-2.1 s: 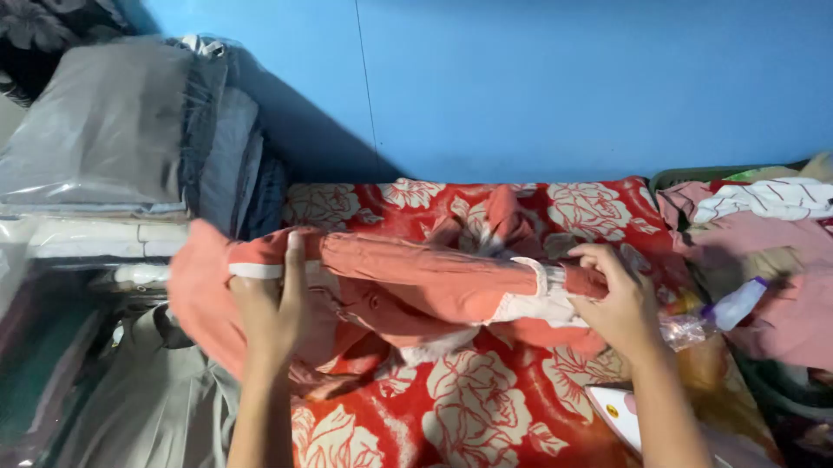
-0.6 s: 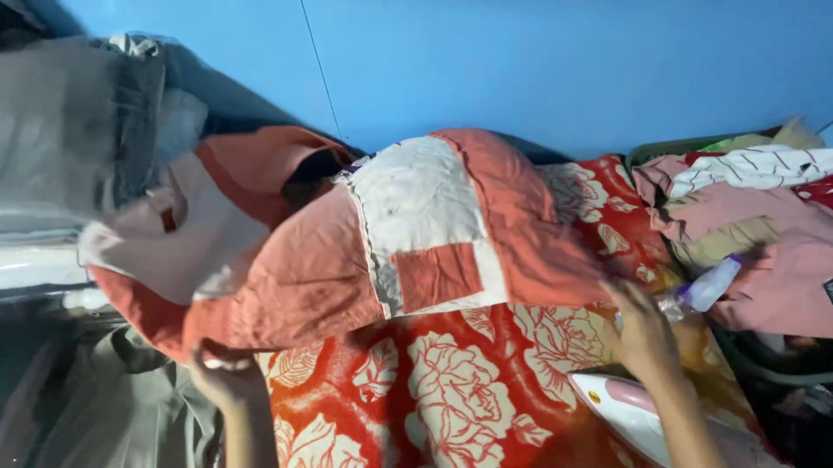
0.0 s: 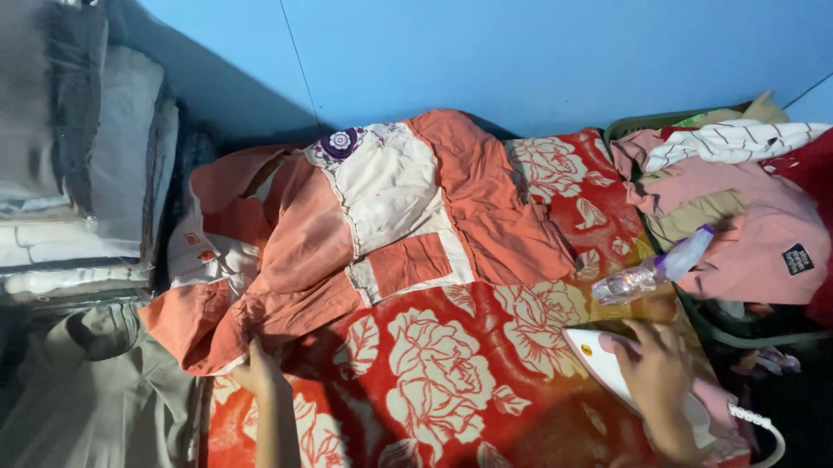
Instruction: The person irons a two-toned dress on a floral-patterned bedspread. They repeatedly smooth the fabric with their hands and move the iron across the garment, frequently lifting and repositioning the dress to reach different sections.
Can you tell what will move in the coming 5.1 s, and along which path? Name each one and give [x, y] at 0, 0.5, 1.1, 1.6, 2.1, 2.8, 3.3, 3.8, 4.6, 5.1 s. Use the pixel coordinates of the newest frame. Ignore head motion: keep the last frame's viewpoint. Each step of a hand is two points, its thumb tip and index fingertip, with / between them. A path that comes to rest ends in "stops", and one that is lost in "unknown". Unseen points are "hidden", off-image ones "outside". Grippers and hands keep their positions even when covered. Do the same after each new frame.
coral and white dress: [371, 234] [370, 238] [363, 230] [367, 231] [381, 247] [374, 243] [395, 201] [410, 157] [360, 245] [365, 248]
pink and white iron: [644, 383] [579, 350] stops
left hand: [254, 338]/[245, 337] [213, 343]/[219, 361] [219, 337]/[211, 366] [210, 340]/[212, 348] [195, 350]/[219, 361] [212, 367]/[230, 380] [202, 186]/[206, 201] [75, 230]/[96, 221] [226, 332]/[207, 339] [402, 327]/[388, 292]
right hand: [614, 344]/[627, 322] [532, 225]/[537, 221] [536, 225]/[542, 215] [571, 259]/[593, 276] [663, 306]/[679, 329] [628, 258]/[640, 261] [623, 165]/[615, 160] [719, 247]/[691, 248] [526, 377]/[525, 357] [498, 264]/[514, 263]

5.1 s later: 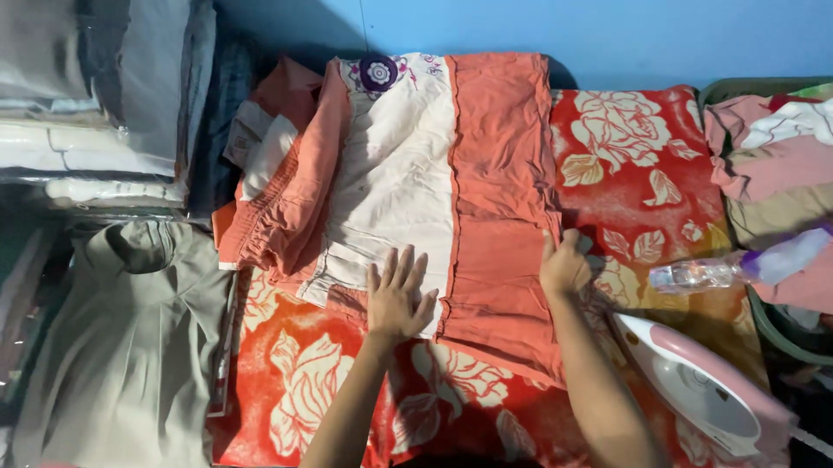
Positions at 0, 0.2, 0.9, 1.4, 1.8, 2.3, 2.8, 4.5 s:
coral and white dress: [404, 202] [402, 200] [400, 205] [398, 206] [394, 210] [403, 207] [405, 206] [572, 18]
left hand: [438, 295]/[426, 255] [438, 293]/[424, 253] [434, 291]/[421, 252] [432, 293]/[420, 254] [433, 296]/[421, 257] [482, 323]/[473, 306] [556, 360]/[545, 344] [170, 49]/[177, 101]
right hand: [548, 236]/[566, 237] [555, 247]/[565, 236] [451, 297]/[461, 294] [461, 296]/[468, 293] [532, 302]/[544, 290] [674, 327]/[707, 357] [678, 326]/[707, 352] outside

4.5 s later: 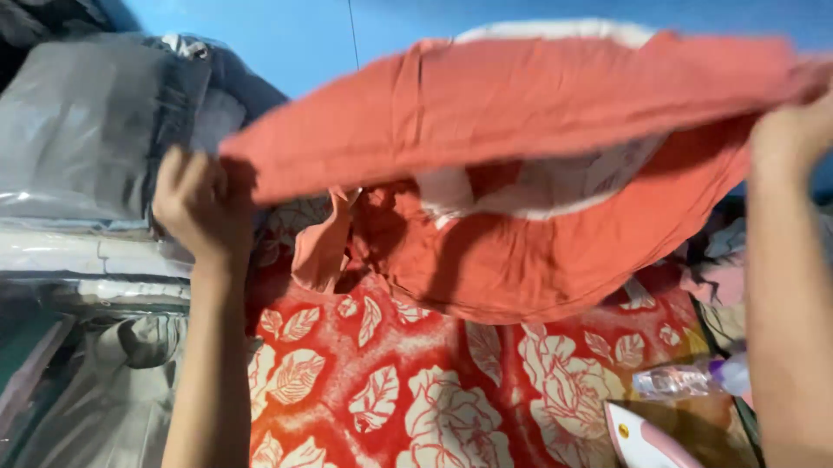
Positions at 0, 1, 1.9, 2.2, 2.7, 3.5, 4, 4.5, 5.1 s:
coral and white dress: [495, 156] [425, 142] [429, 266] [423, 266] [433, 269] stops
pink and white iron: [651, 442] [651, 442] [651, 442] [638, 454] [545, 374] [538, 373] [528, 387] [505, 365] [523, 389]
left hand: [217, 173]/[215, 206] [215, 245]/[174, 175] [402, 414]/[426, 388] [427, 421]/[439, 401] [457, 413]/[453, 399] [446, 413]/[450, 412] [449, 411]/[453, 399] [474, 413]/[473, 413] [457, 436]/[452, 403]

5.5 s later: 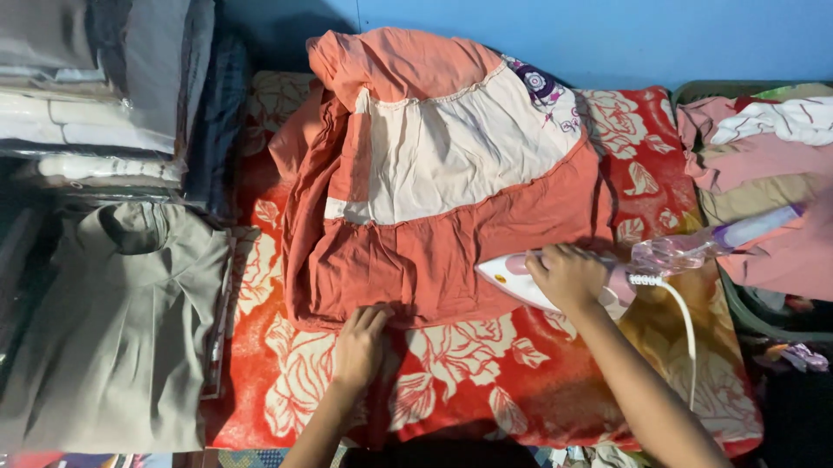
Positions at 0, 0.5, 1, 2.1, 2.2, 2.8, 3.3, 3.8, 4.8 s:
pink and white iron: [553, 279] [556, 290] [537, 295] [517, 302] [508, 308] [455, 310] [506, 303] [490, 306] [488, 309]
left hand: [383, 333]/[393, 313] [382, 345]/[396, 323] [424, 337]/[432, 327] [423, 361]/[424, 337] [407, 358]/[411, 336] [355, 355]/[356, 341] [364, 355]/[372, 344] [357, 362]/[361, 350] [328, 330]/[316, 344]
right hand: [533, 255]/[550, 266] [533, 282]/[550, 291] [511, 285]/[531, 295] [494, 291]/[511, 303] [483, 303]/[499, 312] [426, 300]/[449, 309] [489, 290]/[503, 305] [467, 294]/[484, 306] [470, 292]/[491, 304]

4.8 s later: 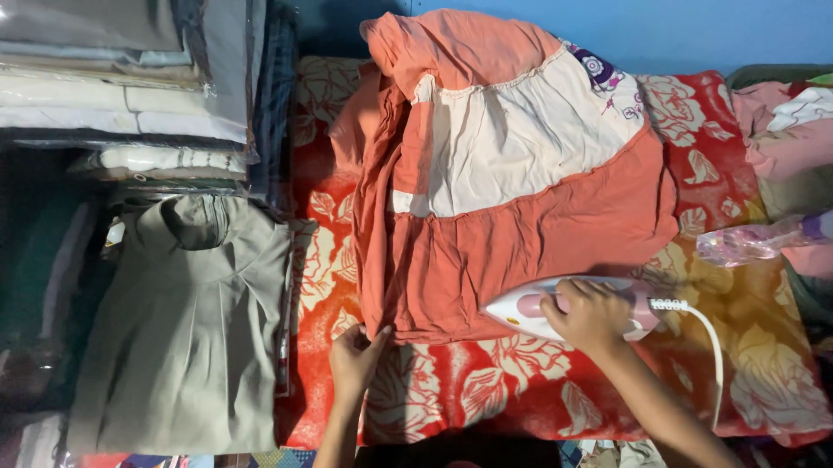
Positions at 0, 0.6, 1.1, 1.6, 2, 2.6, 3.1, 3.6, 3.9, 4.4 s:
coral and white dress: [505, 172] [503, 172] [502, 171] [505, 170] [500, 173] [503, 182] [502, 185] [499, 188] [501, 180] [500, 191]
pink and white iron: [569, 308] [472, 327] [541, 314] [475, 328] [464, 323] [472, 314] [564, 306] [609, 294] [622, 293] [639, 293]
left hand: [385, 329]/[374, 344] [366, 341]/[360, 339] [373, 355]/[359, 341] [375, 354]/[357, 336] [368, 339]/[366, 342] [359, 339]/[360, 345] [390, 343]/[364, 360] [376, 354]/[361, 354] [465, 251]/[456, 239] [509, 164]/[507, 157]
right hand: [544, 290]/[566, 302] [411, 335]/[457, 329] [487, 319]/[525, 315] [420, 332]/[455, 318] [400, 339]/[440, 326] [412, 325]/[447, 310] [517, 321]/[551, 306] [564, 285]/[597, 282] [587, 266]/[619, 269] [629, 280]/[630, 258]

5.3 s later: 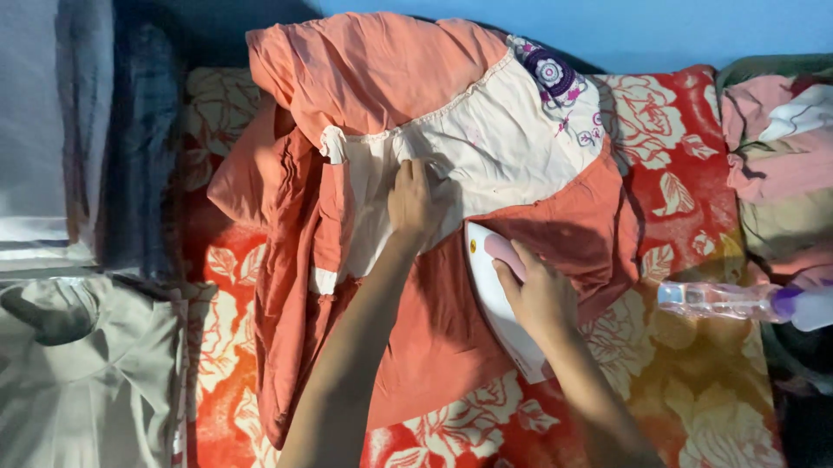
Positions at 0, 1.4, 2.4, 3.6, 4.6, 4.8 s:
pink and white iron: [508, 296] [490, 319] [507, 378] [494, 391] [455, 323] [468, 367]
left hand: [449, 198]/[425, 164] [445, 224]/[422, 208] [444, 207]/[424, 201] [391, 210]/[383, 200] [395, 200]/[386, 199] [392, 206]/[357, 195]
right hand: [497, 270]/[514, 247] [477, 305]/[488, 262] [503, 375]/[513, 334] [491, 385]/[497, 341] [446, 306]/[458, 268] [457, 354]/[468, 310]

